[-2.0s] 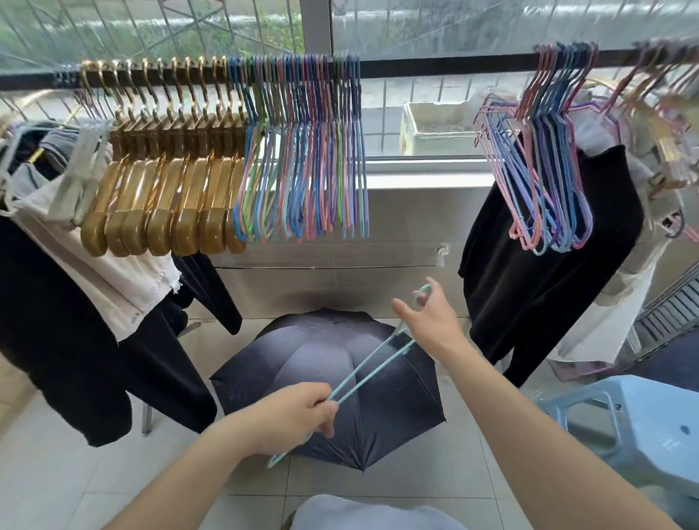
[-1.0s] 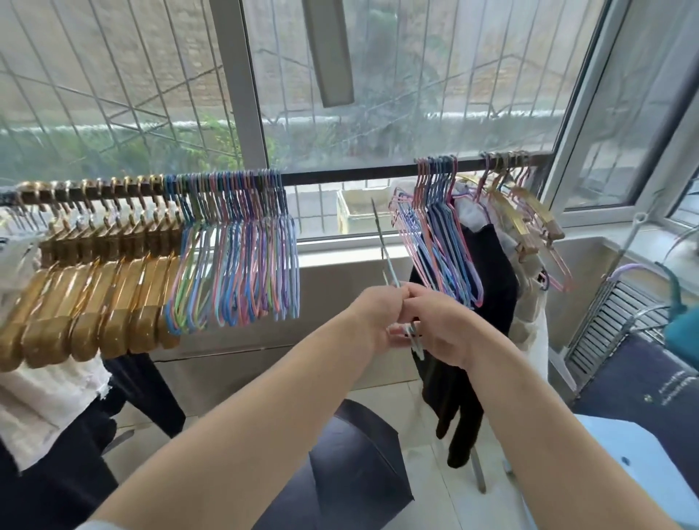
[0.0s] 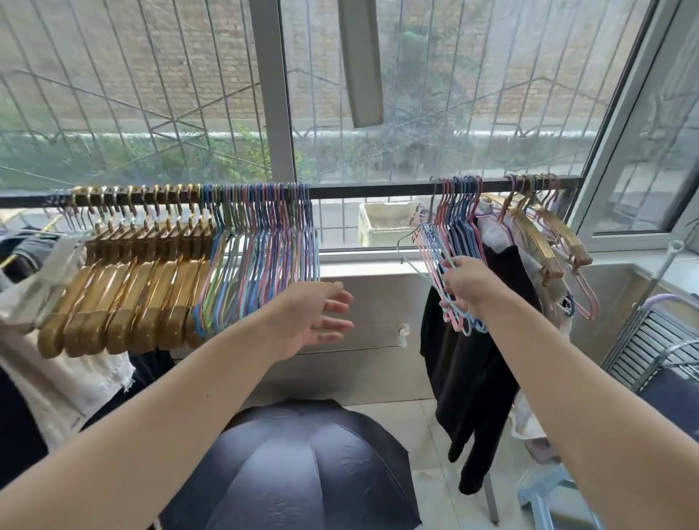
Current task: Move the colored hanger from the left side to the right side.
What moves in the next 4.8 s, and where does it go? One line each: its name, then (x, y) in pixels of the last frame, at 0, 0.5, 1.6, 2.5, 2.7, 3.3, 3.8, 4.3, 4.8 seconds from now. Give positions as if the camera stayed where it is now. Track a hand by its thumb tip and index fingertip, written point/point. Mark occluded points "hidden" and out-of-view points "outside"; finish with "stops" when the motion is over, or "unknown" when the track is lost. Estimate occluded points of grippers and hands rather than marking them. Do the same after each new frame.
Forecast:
lavender-blue wire hanger: hidden (314, 257) (302, 262) (333, 236) (342, 259) (314, 459) (328, 453) (329, 476) (345, 426)
left hand: (341, 291)/(349, 307) (330, 301)/(338, 308) (245, 295)/(258, 300) (256, 302)/(271, 306) (258, 307)/(273, 310) (308, 439)/(280, 425) (267, 486)/outside (227, 478)/(228, 505) (342, 511)/(338, 474)
right hand: (451, 283)/(441, 268) (442, 269)/(442, 246) (305, 306)/(309, 280) (355, 217)/(346, 214) (364, 256)/(357, 257) (367, 388)/(350, 386) (442, 383)/(434, 384) (447, 495)/(448, 501) (328, 463)/(317, 477)

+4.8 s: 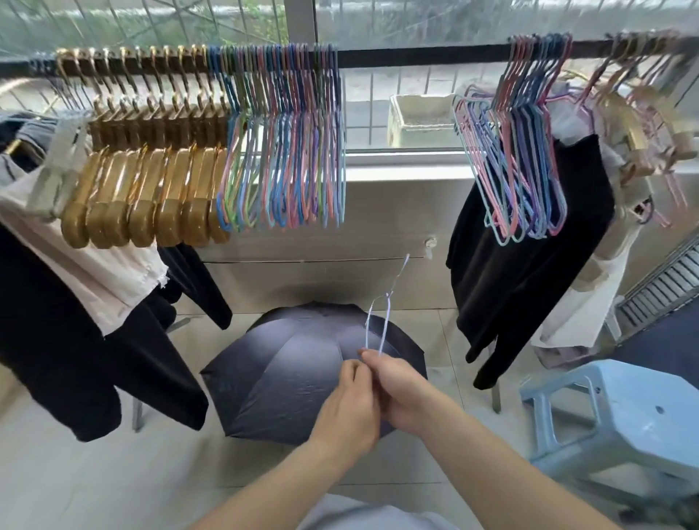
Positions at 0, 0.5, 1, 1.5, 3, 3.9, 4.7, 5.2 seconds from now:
lavender-blue wire hanger: (380, 322) (406, 275) (487, 132) (486, 153) (474, 167) stops
teal wire hanger: hidden (346, 155) (346, 155) (346, 155) (344, 131) (384, 233) (347, 331) (365, 325)
left hand: (373, 395)/(369, 365) (369, 372)/(376, 358) (338, 268)/(350, 267) (338, 264)/(351, 266) (262, 171)/(277, 178) (303, 268)/(317, 272) (241, 359)/(248, 371) (357, 365)/(363, 360)
right hand: (360, 355)/(349, 366) (427, 308)/(416, 315) (514, 150)/(501, 173) (516, 169)/(508, 178) (352, 152)/(354, 127) (415, 200)/(398, 201) (454, 325)/(442, 327) (337, 350)/(333, 363)

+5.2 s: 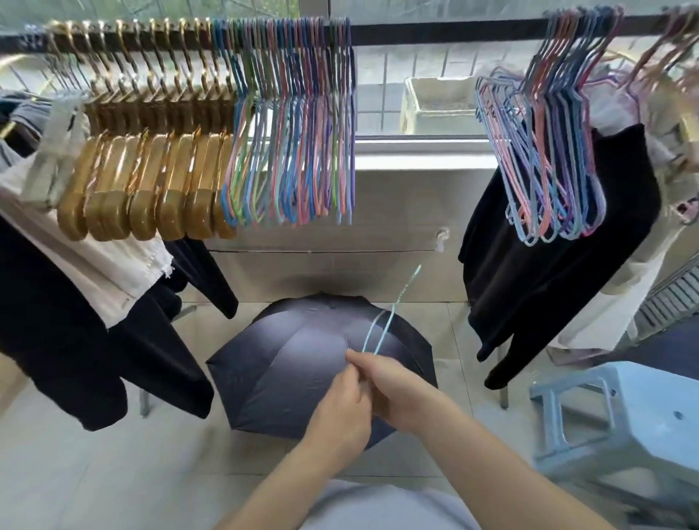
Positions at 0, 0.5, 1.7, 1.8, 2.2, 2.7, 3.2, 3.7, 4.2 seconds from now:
teal wire hanger: (380, 330) (404, 287) (506, 153) (505, 154) (503, 159) stops
purple wire hanger: (353, 142) (353, 142) (353, 142) (353, 142) (353, 142) (353, 142) (354, 131) (384, 110) (370, 347)
left hand: (372, 374)/(376, 367) (370, 318)/(379, 324) (321, 246)/(314, 274) (323, 248)/(317, 277) (317, 244)/(316, 273) (304, 222)/(300, 249) (279, 224)/(276, 250) (294, 233)/(290, 258) (307, 337)/(301, 352)
right hand: (349, 355)/(345, 369) (408, 309)/(396, 310) (527, 169)/(521, 192) (540, 169)/(529, 189) (531, 177)/(532, 193) (368, 177)/(370, 198) (361, 182)/(354, 192) (432, 88)/(424, 83) (445, 316)/(435, 317)

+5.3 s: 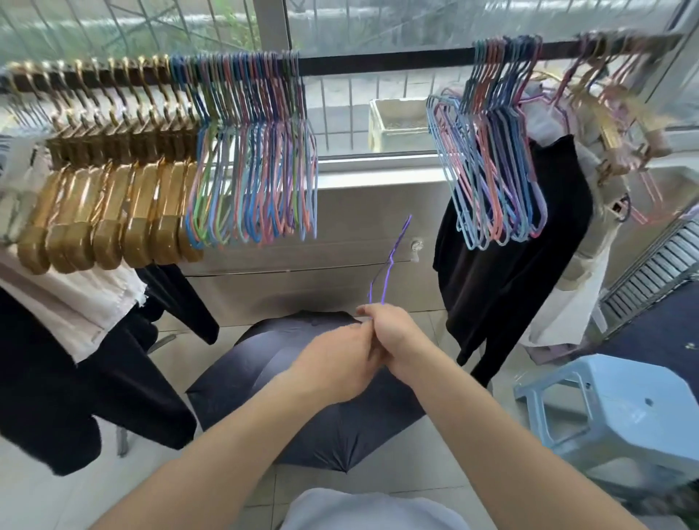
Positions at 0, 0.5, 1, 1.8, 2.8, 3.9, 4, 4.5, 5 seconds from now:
purple wire hanger: (383, 286) (450, 117) (470, 134) (464, 149) hidden hidden hidden hidden hidden
light blue wire hanger: hidden hidden hidden (314, 163) (344, 201) (247, 396) (257, 390) (326, 378) (431, 219)
left hand: (375, 347)/(372, 336) (378, 205)/(374, 214) (311, 181)/(306, 197) (267, 216)/(260, 230) (210, 260)/(209, 283) (90, 453)/(98, 472) (128, 450)/(138, 460) (302, 440)/(318, 424) (291, 260)/(304, 269)
right hand: (359, 313)/(353, 319) (458, 166)/(448, 181) (482, 168)/(480, 167) (317, 209)/(315, 208) (369, 168)/(353, 170) (356, 387)/(354, 398) (336, 399)/(347, 404) (297, 412)/(286, 404) (440, 253)/(427, 257)

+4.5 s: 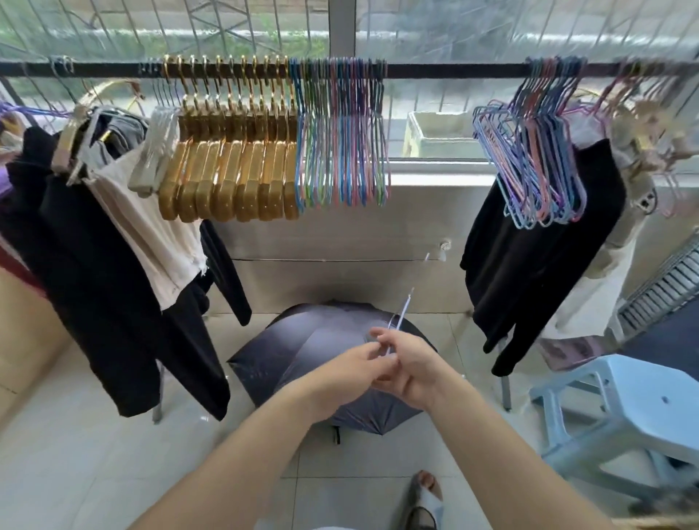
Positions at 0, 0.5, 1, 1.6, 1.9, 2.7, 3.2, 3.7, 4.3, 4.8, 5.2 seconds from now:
light blue wire hanger: (399, 322) (493, 199) (510, 145) (515, 164) (502, 167) stops
pink wire hanger: hidden hidden hidden (409, 131) (409, 131) (414, 112) (434, 121) (420, 296) (375, 316) (368, 329) (409, 293)
left hand: (393, 356)/(400, 350) (400, 210)/(409, 218) (416, 157)/(423, 161) (388, 154)/(397, 154) (371, 148)/(382, 154) (350, 161)/(361, 167) (349, 167)/(359, 173) (353, 307)/(361, 311) (313, 335)/(313, 356) (335, 333)/(343, 346) (421, 335)/(426, 326)
right hand: (379, 343)/(368, 338) (507, 221)/(495, 224) (535, 153)/(523, 164) (532, 154)/(540, 134) (435, 162)/(427, 174) (444, 128)/(436, 110) (480, 83)/(472, 81) (457, 269)/(453, 273) (476, 286)/(464, 295) (458, 344)/(447, 344) (403, 314)/(389, 323)

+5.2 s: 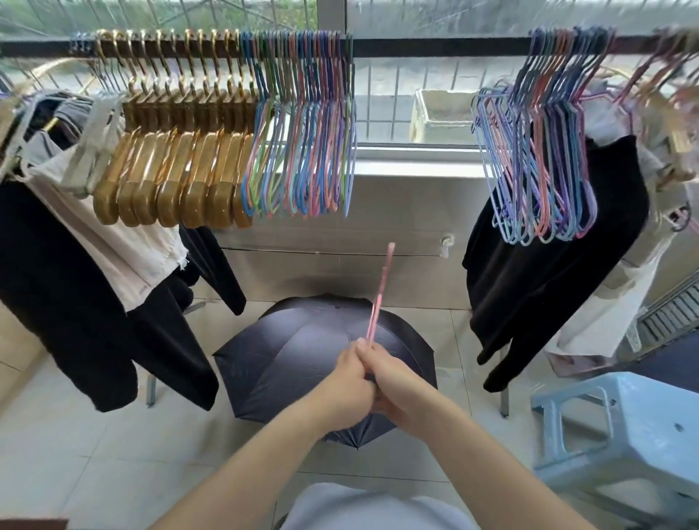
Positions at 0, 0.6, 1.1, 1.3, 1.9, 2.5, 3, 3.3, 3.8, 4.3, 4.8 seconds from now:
pink wire hanger: (376, 311) (433, 262) (497, 145) (495, 146) (484, 157) stops
pale lavender wire hanger: (352, 148) (352, 148) (352, 148) (352, 148) (352, 148) (354, 135) (376, 124) (385, 243) (341, 347) (325, 352) (368, 317)
left hand: (375, 370)/(385, 358) (360, 329)/(376, 321) (342, 230)/(355, 235) (341, 240)/(355, 245) (308, 233)/(318, 227) (277, 230)/(289, 226) (277, 247)/(288, 245) (284, 295)/(297, 295) (282, 374)/(276, 380) (260, 384)/(273, 396) (352, 374)/(358, 356)
right hand: (358, 343)/(345, 350) (444, 280)/(430, 279) (521, 148)/(505, 162) (525, 151)/(509, 168) (401, 187)/(393, 198) (364, 183)/(359, 183) (414, 94)/(406, 92) (420, 220)/(405, 219) (446, 304)/(432, 299) (457, 350)/(455, 348) (335, 356)/(324, 370)

